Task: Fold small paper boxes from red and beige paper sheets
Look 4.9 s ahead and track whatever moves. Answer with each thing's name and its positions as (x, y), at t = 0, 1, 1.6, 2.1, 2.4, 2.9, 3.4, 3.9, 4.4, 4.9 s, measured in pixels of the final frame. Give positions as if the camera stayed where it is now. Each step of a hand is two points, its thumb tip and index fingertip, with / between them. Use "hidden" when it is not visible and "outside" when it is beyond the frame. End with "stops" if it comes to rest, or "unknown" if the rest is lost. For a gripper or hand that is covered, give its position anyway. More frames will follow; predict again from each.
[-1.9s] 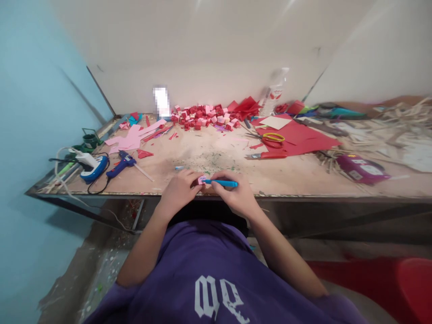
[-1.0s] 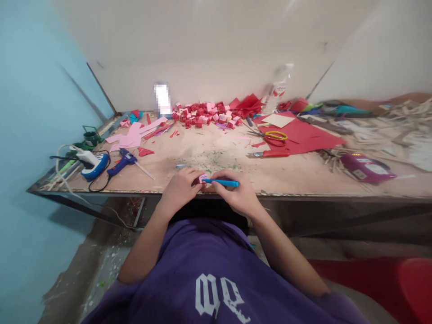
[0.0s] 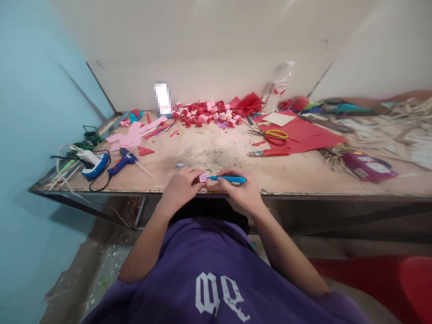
small pink and red paper box: (203, 178) (203, 178) (204, 178) (206, 178) (204, 179) (206, 178) (207, 176) (210, 175) stops
blue pen: (228, 179) (226, 179) (233, 177) (236, 175) (238, 173) (227, 167) stops
left hand: (203, 181)/(207, 175) (203, 181)/(206, 175) (204, 182)/(206, 174) (209, 188)/(208, 173) (205, 184)/(205, 178) (205, 182)/(204, 174) (205, 180)/(203, 179) (205, 181)/(204, 178) (204, 179)/(201, 177) (201, 178)/(198, 179)
right hand: (219, 179)/(216, 179) (217, 179)/(214, 180) (223, 176)/(222, 177) (227, 173)/(225, 173) (229, 170)/(225, 169) (212, 179)/(209, 166) (212, 182)/(208, 169) (212, 181)/(211, 167) (212, 181)/(211, 168) (214, 178)/(213, 166)

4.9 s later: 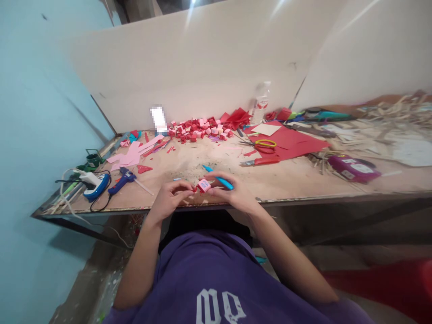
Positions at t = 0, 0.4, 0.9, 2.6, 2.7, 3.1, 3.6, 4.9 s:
blue pen: (219, 178) (220, 178) (217, 178) (204, 127) (204, 128) (204, 132) (207, 120) (215, 185)
clear blue pen cap: (177, 179) (177, 179) (177, 179) (177, 179) (177, 179) (177, 179) (177, 179) (186, 182)
left hand: (194, 191)/(192, 192) (197, 191)/(193, 188) (197, 189)/(198, 191) (200, 196)/(201, 197) (200, 196)/(201, 197) (200, 196)/(201, 197) (191, 187)/(193, 189) (188, 182)/(189, 181)
right hand: (206, 190)/(205, 179) (206, 189)/(205, 178) (202, 191)/(202, 177) (207, 134)/(202, 129) unknown

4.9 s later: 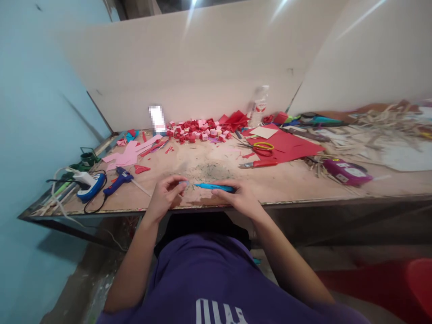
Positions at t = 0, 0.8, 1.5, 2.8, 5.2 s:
blue pen: (215, 187) (212, 189) (207, 190) (144, 168) (144, 168)
clear blue pen cap: (185, 184) (190, 189) (191, 189) (137, 175) (137, 175)
large red paper sheet: (289, 145) (289, 145) (289, 145) (289, 145) (231, 128)
left hand: (188, 184)/(188, 183) (194, 189)/(194, 187) (194, 190)/(194, 190) (166, 188)/(167, 186) unknown
right hand: (211, 191)/(208, 188) (208, 192)/(204, 189) (205, 193)/(199, 186) (254, 139)/(253, 138) (246, 174)/(233, 175)

